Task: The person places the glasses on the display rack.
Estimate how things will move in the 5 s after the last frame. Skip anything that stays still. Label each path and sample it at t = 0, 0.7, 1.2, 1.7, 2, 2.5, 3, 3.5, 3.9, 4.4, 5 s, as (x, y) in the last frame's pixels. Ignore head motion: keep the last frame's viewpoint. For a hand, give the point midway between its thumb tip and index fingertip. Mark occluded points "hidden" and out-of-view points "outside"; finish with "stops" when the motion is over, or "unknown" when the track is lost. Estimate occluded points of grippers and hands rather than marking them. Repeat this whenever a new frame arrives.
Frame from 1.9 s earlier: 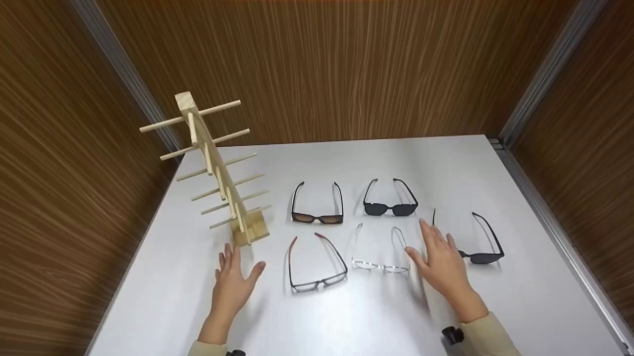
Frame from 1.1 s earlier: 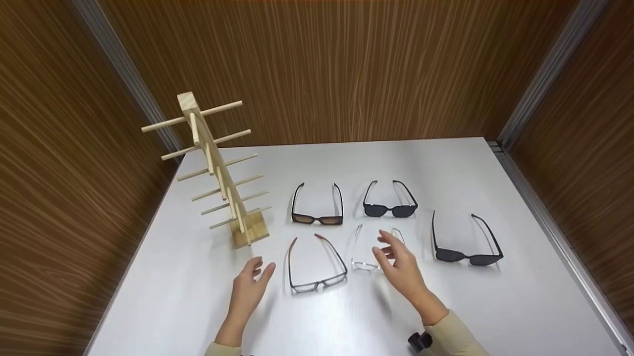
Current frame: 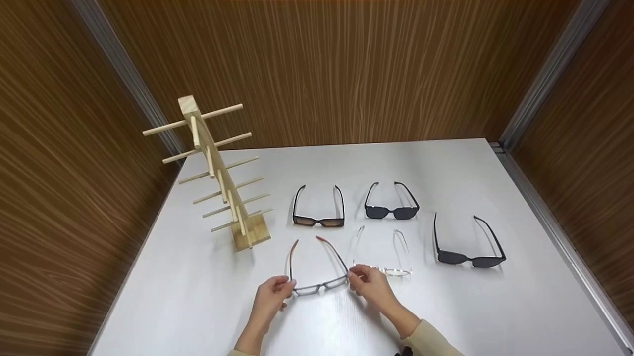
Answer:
gray-framed eyeglasses with orange-brown temples: (321, 286) (320, 286) (320, 286) (310, 282) (305, 280) (297, 276) (283, 272) (274, 269) (265, 263) (259, 256) (252, 247)
left hand: (298, 276) (302, 281) (301, 281) (291, 275) (285, 274) (276, 272) (264, 270) (253, 267) (244, 264) (237, 256) (232, 248)
right hand: (353, 270) (350, 270) (349, 272) (341, 270) (335, 267) (325, 261) (314, 257) (303, 251) (294, 244) (288, 239) (283, 231)

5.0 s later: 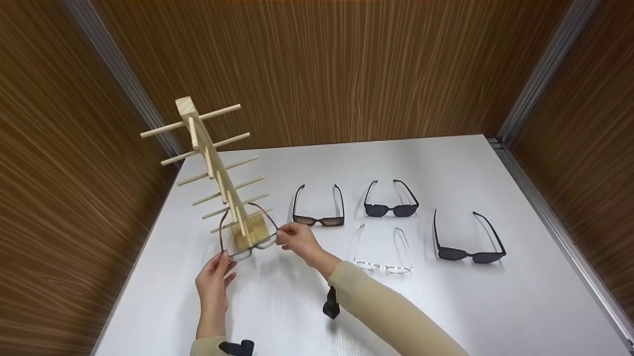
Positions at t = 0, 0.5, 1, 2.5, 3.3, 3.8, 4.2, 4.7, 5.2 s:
left hand: (232, 249) (231, 243) (228, 244) (244, 260) (267, 255) (284, 250) (293, 248) (307, 248) (321, 248)
right hand: (283, 231) (282, 229) (280, 231) (305, 229) (313, 236) (333, 231) (348, 230) (377, 227) (412, 226)

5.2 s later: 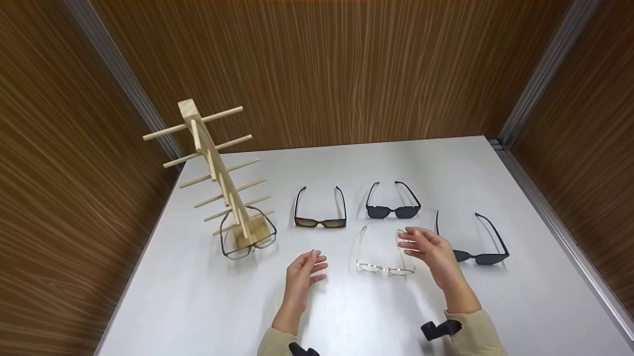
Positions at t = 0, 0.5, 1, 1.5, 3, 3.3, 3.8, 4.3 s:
clear thin-framed eyeglasses: (385, 269) (385, 269) (385, 269) (387, 269) (371, 267) (366, 264) (348, 261) (333, 258)
left hand: (323, 250) (341, 252) (357, 256) (363, 258) (350, 260) (342, 258) (326, 255) (310, 255)
right hand: (414, 228) (432, 240) (429, 256) (422, 261) (400, 259) (392, 254) (377, 250) (362, 244)

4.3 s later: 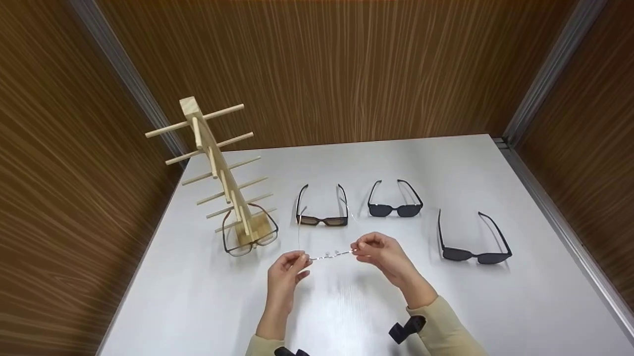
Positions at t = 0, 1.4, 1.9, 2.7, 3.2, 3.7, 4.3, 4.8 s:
clear thin-framed eyeglasses: (331, 255) (290, 256) (271, 252) (255, 243) (250, 231) (246, 222) (249, 227) (250, 228)
left hand: (311, 252) (270, 257) (250, 254) (232, 245) (226, 233) (223, 226) (226, 232) (225, 234)
right hand: (362, 242) (322, 238) (302, 232) (285, 223) (278, 214) (275, 209) (277, 214) (281, 216)

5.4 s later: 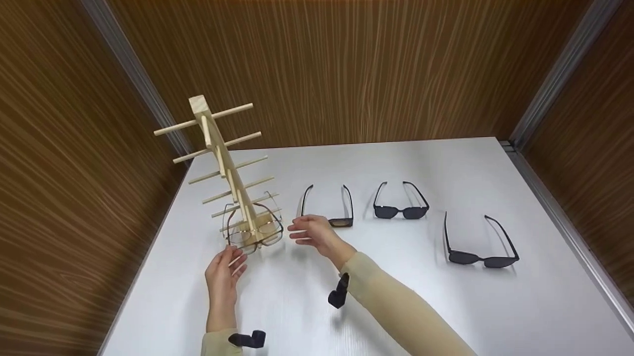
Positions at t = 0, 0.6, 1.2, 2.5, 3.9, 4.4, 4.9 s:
left hand: (238, 244) (256, 246) (278, 243) (315, 232) (309, 215) (311, 214) (314, 215)
right hand: (299, 220) (309, 224) (321, 227) (362, 225) (364, 219) stops

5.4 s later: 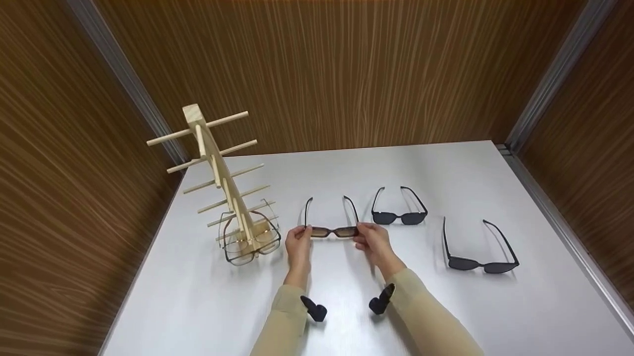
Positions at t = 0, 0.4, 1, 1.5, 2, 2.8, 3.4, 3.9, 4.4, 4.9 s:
brown-lensed rectangular sunglasses: (332, 230) (332, 230) (334, 229) (335, 228) (334, 227) (331, 222) (318, 226) (304, 230) (289, 237) (269, 237)
left hand: (313, 224) (313, 225) (314, 224) (312, 223) (310, 221) (304, 219) (289, 226) (274, 234) (257, 243) (236, 242)
right hand: (362, 222) (363, 221) (366, 219) (367, 216) (367, 213) (366, 207) (352, 206) (337, 208) (321, 212) (303, 212)

